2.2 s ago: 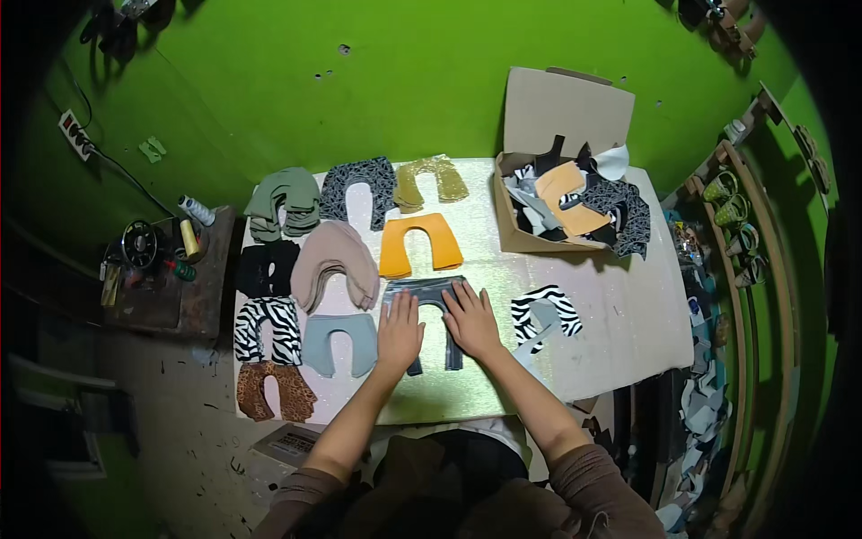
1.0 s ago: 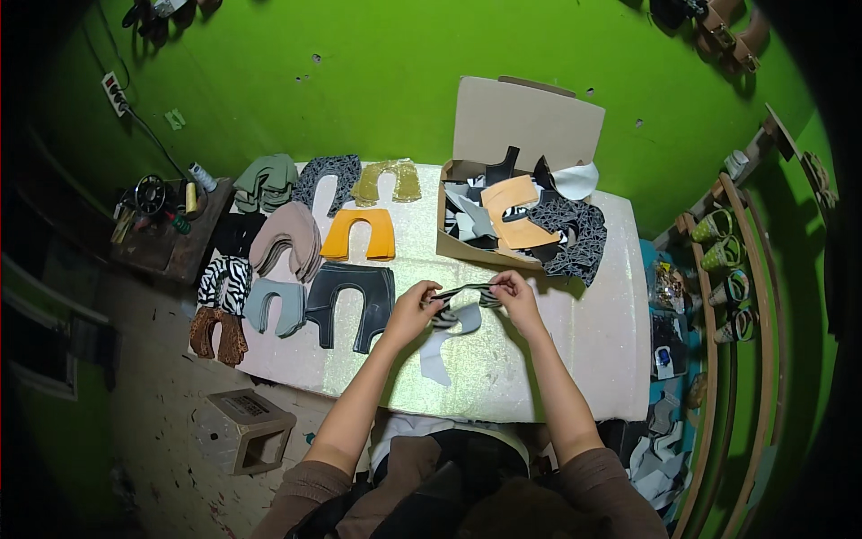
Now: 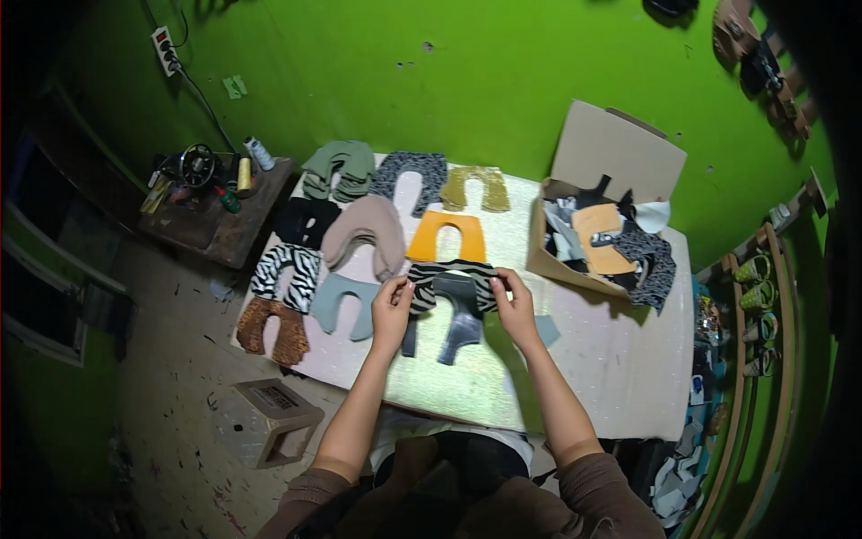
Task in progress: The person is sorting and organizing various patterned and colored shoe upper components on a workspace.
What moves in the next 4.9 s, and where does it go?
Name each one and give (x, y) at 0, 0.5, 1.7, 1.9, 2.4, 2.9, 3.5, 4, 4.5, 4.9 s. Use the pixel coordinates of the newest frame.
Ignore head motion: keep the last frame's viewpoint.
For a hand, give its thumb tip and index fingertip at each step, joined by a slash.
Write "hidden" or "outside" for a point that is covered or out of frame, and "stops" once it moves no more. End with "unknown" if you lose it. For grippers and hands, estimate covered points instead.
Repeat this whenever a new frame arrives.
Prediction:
zebra-print shoe upper: (451, 272) (299, 264) (295, 256) (300, 256) (293, 257) stops
gray-blue shoe upper: (545, 330) (545, 330) (545, 330) (545, 330) (545, 330) (545, 330) (536, 347) (482, 355) (381, 310) (355, 289)
left hand: (412, 287)/(411, 282) (278, 276)/(278, 271) (292, 289)/(287, 264) (293, 288)/(289, 264) (321, 297)/(320, 283) (476, 342)/(480, 336) (517, 382)/(526, 346) (477, 349)/(469, 344) (357, 305)/(354, 300) (335, 283)/(334, 278)
right hand: (493, 281)/(492, 273) (331, 289)/(331, 274) (305, 288)/(310, 263) (303, 295)/(311, 269) (333, 307)/(329, 295) (510, 346)/(527, 334) (524, 355)/(529, 343) (494, 355)/(488, 348) (410, 315)/(408, 313) (385, 301)/(385, 297)

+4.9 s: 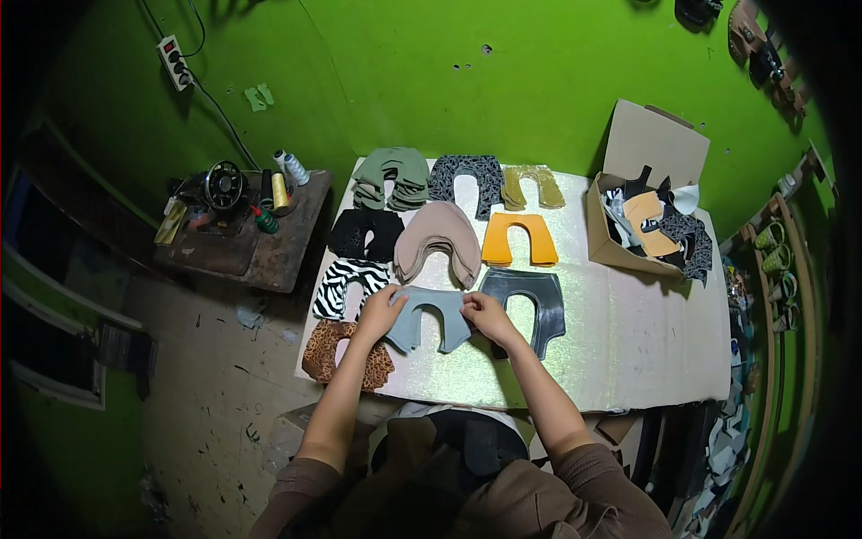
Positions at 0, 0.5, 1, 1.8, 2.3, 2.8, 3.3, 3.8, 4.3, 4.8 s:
black geometric-patterned shoe upper: (694, 236) (694, 236) (694, 236) (694, 236) (694, 236) (694, 236) (665, 238) (666, 252) (646, 278) (624, 324)
orange shoe upper: (638, 213) (638, 213) (638, 213) (638, 213) (638, 213) (638, 213) (638, 213) (636, 210) (623, 219) (611, 230)
bunch of mixed shoe uppers: (659, 218) (659, 218) (659, 218) (659, 218) (659, 218) (659, 218) (640, 229) (644, 238) (655, 249) (623, 282)
left hand: (407, 297)/(401, 291) (418, 300)/(413, 290) (433, 316)/(435, 292) (429, 329)/(419, 301) (555, 296)/(557, 286) (631, 253)/(625, 241) (615, 242)/(593, 217) (625, 244)/(599, 224) (624, 237)/(616, 244) (595, 329)/(573, 303)
right hand: (460, 308)/(458, 303) (470, 309)/(473, 301) (442, 311)/(442, 289) (437, 329)/(448, 301) (564, 314)/(562, 307) (683, 251)/(681, 242) (662, 260)/(662, 214) (663, 235)/(663, 207) (651, 278)/(650, 244) (633, 346)/(629, 315)

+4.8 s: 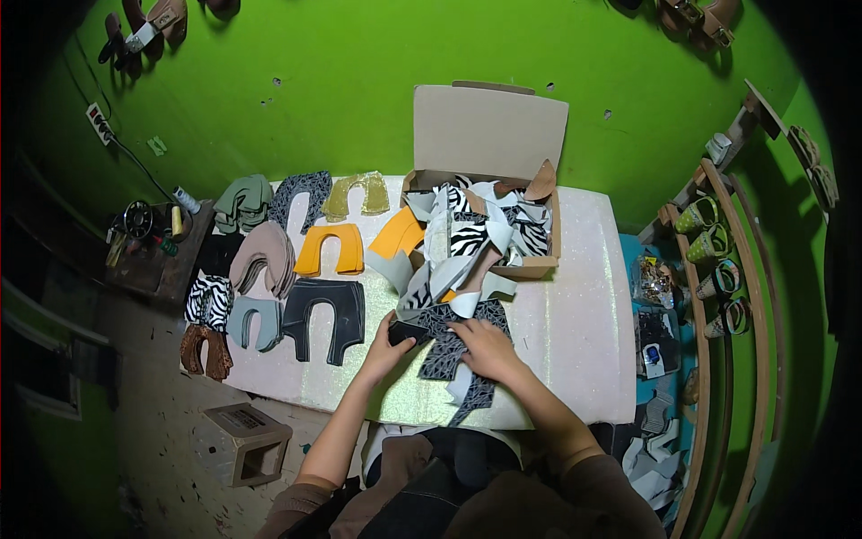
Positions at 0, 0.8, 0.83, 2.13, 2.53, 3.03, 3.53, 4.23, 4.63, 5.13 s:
black geometric-patterned shoe upper: (451, 334) (456, 346) (455, 346) (416, 269) (324, 232) (298, 186) (309, 184) (302, 183) stops
bunch of mixed shoe uppers: (451, 287) (470, 273) stops
left hand: (413, 338)/(395, 310) (449, 342)/(440, 315) (446, 341)/(440, 320) (363, 313)/(363, 303) (287, 275)/(289, 269) (273, 218)/(269, 212) (286, 204)/(283, 196) (315, 237)/(319, 234) (388, 309)/(392, 306) (447, 336)/(441, 314)
right hand: (463, 359)/(451, 324) (477, 347)/(469, 315) (476, 348)/(470, 313) (461, 313)/(463, 300) (373, 271)/(374, 262) (329, 215)/(340, 208) (333, 209)/(344, 199) (331, 240)/(336, 243) (405, 325)/(404, 319) (456, 355)/(452, 350)

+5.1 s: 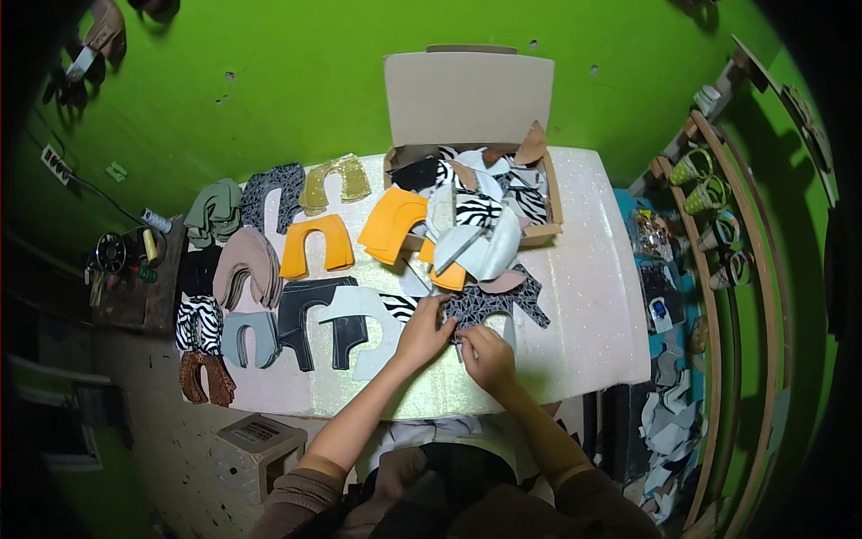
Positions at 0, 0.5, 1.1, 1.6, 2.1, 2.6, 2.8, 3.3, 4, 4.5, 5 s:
black geometric-patterned shoe upper: (485, 303) (473, 304) (418, 328) (349, 283) (278, 219) (278, 177) (280, 180) (273, 179) stops
left hand: (453, 320)/(443, 298) (448, 331)/(424, 302) (388, 336)/(387, 332) (313, 305)/(320, 306) (259, 265)/(258, 256) (261, 199)/(254, 191) (260, 199)/(253, 187) (272, 198)/(276, 189) (274, 212)/(274, 194) (349, 327)/(349, 307) (451, 330)/(448, 308)
right hand: (467, 340)/(462, 335) (489, 342)/(486, 333) (438, 340)/(440, 321) (395, 332)/(394, 326) (315, 257)/(322, 252) (306, 210)/(313, 201) (304, 211)/(318, 200) (291, 193)/(297, 173) (291, 205)/(291, 188) (358, 311)/(361, 310) (480, 330)/(479, 321)

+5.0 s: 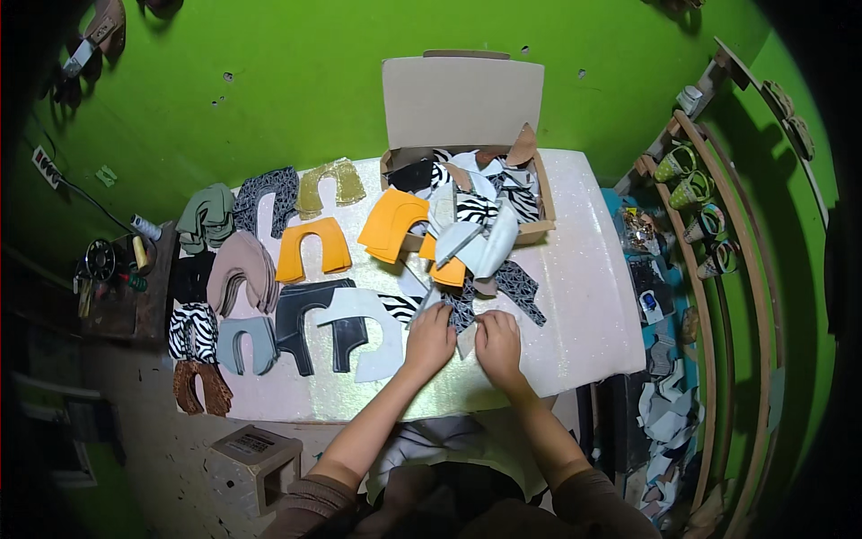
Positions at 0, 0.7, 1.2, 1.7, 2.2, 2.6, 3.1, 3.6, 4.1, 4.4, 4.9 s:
black geometric-patterned shoe upper: (496, 284) (488, 310) (434, 339) (354, 285) (274, 244) (261, 208) (268, 184) (269, 184) (267, 182) (272, 184) (265, 184)
left hand: (452, 328)/(448, 307) (462, 325)/(457, 313) (403, 344)/(401, 331) (328, 328)/(327, 320) (256, 291)/(259, 289) (240, 251)/(232, 243) (245, 211)/(238, 202) (253, 211)/(248, 199) (267, 209)/(269, 194) (268, 209)/(272, 194) (269, 260)/(271, 244)
right hand: (480, 327)/(480, 318) (508, 319)/(513, 291) (455, 337)/(458, 312) (405, 289)/(406, 277) (326, 284)/(329, 281) (313, 244)/(316, 242) (312, 213)/(315, 211) (312, 212)/(317, 206) (279, 203)/(280, 186) (282, 205)/(286, 185) (291, 248)/(297, 249)

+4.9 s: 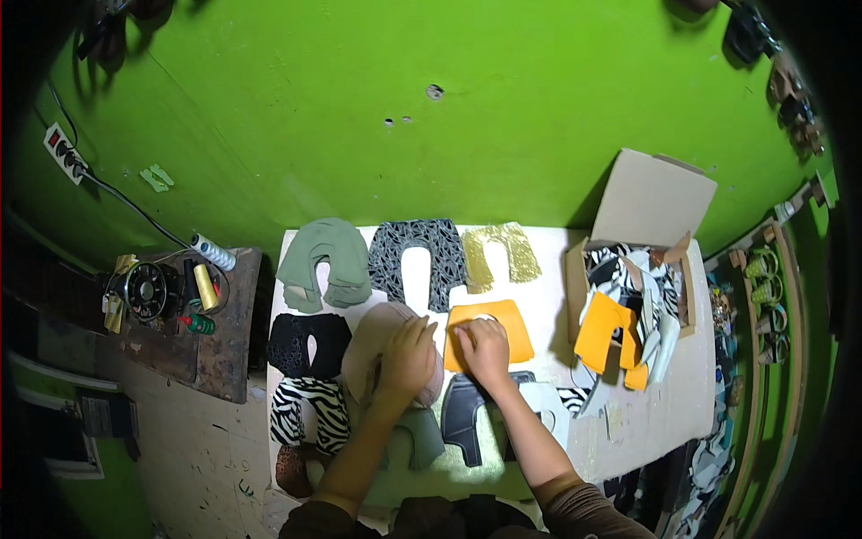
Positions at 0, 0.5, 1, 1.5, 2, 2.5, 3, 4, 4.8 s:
orange shoe upper: (606, 318) (606, 318) (606, 318) (615, 331) (638, 404) (610, 414) (544, 407) (483, 312) (484, 308)
orange shoe upper with tan backing: hidden hidden (609, 327) (619, 337) (622, 417) (611, 439) (574, 395) (563, 388) (552, 385)
left hand: (430, 342)/(434, 323) (487, 409)/(494, 393) (548, 393)/(553, 368) (582, 355)/(597, 334) (585, 410)/(572, 385) (583, 399)/(578, 373) (527, 408)/(518, 396) (444, 332)/(437, 323) (495, 360)/(492, 347)
right hand: (459, 330)/(466, 331) (509, 407)/(504, 395) (573, 395)/(572, 380) (642, 362)/(641, 345) (638, 397)/(636, 391) (633, 421)/(627, 425) (593, 407)/(583, 387) (526, 326)/(527, 302) (555, 363)/(545, 343)

